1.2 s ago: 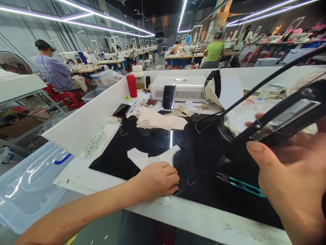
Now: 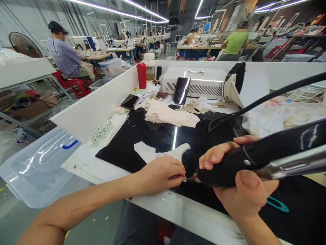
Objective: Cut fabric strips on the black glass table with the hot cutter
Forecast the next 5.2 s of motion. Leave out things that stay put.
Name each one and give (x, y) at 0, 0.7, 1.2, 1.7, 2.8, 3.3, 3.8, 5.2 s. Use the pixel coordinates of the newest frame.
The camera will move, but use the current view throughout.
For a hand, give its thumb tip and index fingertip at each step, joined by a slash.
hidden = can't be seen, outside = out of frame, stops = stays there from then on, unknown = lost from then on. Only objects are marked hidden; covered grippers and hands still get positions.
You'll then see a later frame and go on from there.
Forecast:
black handheld hot cutter: (267, 157) (267, 161) (267, 161) (267, 162) (269, 155) (267, 153) (268, 154) (266, 132)
white fabric piece: (162, 154) (162, 154) (163, 155) (163, 155) (161, 156) (161, 156) (161, 156) (158, 173)
left hand: (184, 179)/(186, 182) (184, 174)/(184, 173) (181, 174)/(184, 179) (178, 175)/(183, 181) (175, 176)/(182, 179) (176, 176)/(183, 179) (176, 177)/(183, 179) (188, 167)/(186, 174)
right hand: (241, 168)/(239, 143) (237, 170)/(239, 145) (236, 169)/(239, 146) (236, 168)/(239, 145) (240, 163)/(241, 141) (228, 158)/(235, 143) (227, 160)/(232, 144) (235, 135)/(241, 125)

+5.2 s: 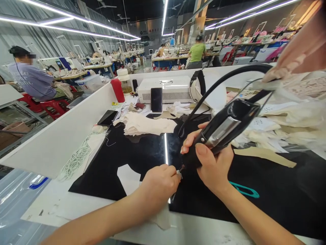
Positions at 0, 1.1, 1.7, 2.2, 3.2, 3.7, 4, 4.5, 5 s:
black handheld hot cutter: (223, 131) (225, 128) (225, 127) (226, 127) (236, 136) (238, 141) (227, 134) (227, 134) (234, 135)
white fabric piece: (145, 191) (143, 188) (143, 188) (143, 188) (150, 190) (154, 191) stops
left hand: (174, 176)/(173, 185) (177, 174)/(174, 181) (178, 174)/(176, 178) (178, 174)/(175, 178) (169, 182)/(169, 186) (164, 182)/(171, 183) stops
right hand: (194, 142)/(201, 130) (197, 141)/(203, 132) (195, 140)/(201, 130) (195, 139)/(202, 129) (203, 149)/(209, 135) (207, 150)/(214, 137) (201, 143)/(207, 132) (198, 142)/(207, 131) (204, 143)/(210, 133)

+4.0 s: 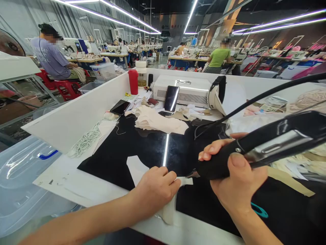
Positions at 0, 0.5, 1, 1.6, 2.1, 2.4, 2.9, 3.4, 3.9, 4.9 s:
black handheld hot cutter: (262, 145) (260, 145) (269, 147) (273, 153) (276, 156) (282, 176) (296, 189) (303, 196) (280, 165) (247, 150)
white fabric piece: (155, 185) (156, 186) (156, 185) (156, 186) (155, 185) (157, 183) (156, 184) (153, 179) stops
left hand: (170, 180)/(175, 183) (170, 181)/(174, 184) (169, 180)/(174, 184) (169, 180)/(175, 183) (160, 182)/(172, 188) (157, 185)/(171, 189) (159, 187)/(168, 192) (183, 220)/(179, 192) (184, 227)/(180, 193) (185, 225)/(181, 195)
right hand: (228, 149)/(233, 139) (223, 147)/(232, 138) (229, 149)/(235, 140) (231, 156)/(236, 145) (233, 160)/(239, 149) (237, 173)/(247, 159) (241, 187)/(252, 170) (241, 194)/(252, 175) (233, 169)/(237, 153) (205, 155)/(211, 144)

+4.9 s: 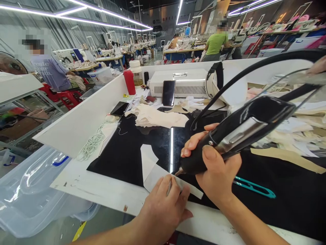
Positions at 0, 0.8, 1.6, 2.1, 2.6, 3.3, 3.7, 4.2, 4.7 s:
black handheld hot cutter: (238, 133) (238, 137) (262, 133) (275, 158) (266, 156) (262, 157) (253, 162) (246, 163) (233, 152)
white fabric piece: (159, 174) (159, 174) (168, 180) (167, 172) (159, 175) (159, 172) stops
left hand: (194, 214)/(187, 186) (193, 210)/(186, 184) (153, 179)/(168, 179) (162, 179)/(165, 177) (177, 195)/(179, 197) (182, 195)/(183, 188) (178, 191)/(183, 187) stops
right hand: (199, 142)/(206, 132) (202, 145)/(208, 133) (220, 141)/(223, 128) (241, 171)/(236, 148) (229, 170)/(229, 147) (231, 172)/(230, 148) (233, 170)/(231, 147) (234, 169)/(233, 146) (213, 152)/(220, 137)

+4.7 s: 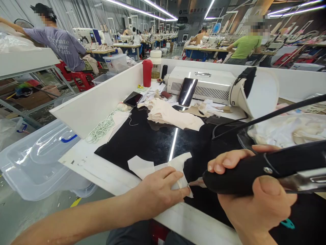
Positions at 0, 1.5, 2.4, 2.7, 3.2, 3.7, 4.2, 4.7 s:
black handheld hot cutter: (278, 172) (290, 178) (286, 179) (274, 167) (264, 159) (259, 151) (264, 150) (267, 152)
white fabric piece: (164, 170) (172, 193) (172, 192) (173, 193) (174, 193) (174, 193) (171, 188) (171, 188)
left hand: (182, 192)/(188, 188) (174, 178)/(183, 180) (175, 198)/(182, 187) (177, 201)/(183, 188) (179, 202)/(184, 189) (180, 204)/(184, 189) (174, 165)/(185, 172) (166, 165)/(177, 173)
right hand: (252, 166)/(257, 151) (254, 179)/(256, 158) (242, 175)/(256, 160) (246, 164)/(252, 151) (225, 152)/(241, 143) (220, 146)/(234, 138) (221, 149)/(234, 139) (223, 151)/(235, 141)

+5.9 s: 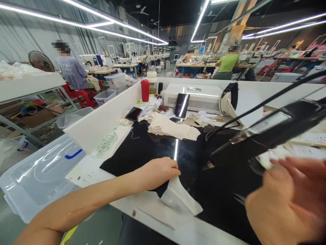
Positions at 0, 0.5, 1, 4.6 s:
white fabric piece: (174, 196) (190, 180) (173, 128) (177, 129)
left hand: (171, 173)/(175, 178) (189, 165)/(188, 166) (162, 109)/(157, 110) (168, 173)/(164, 176)

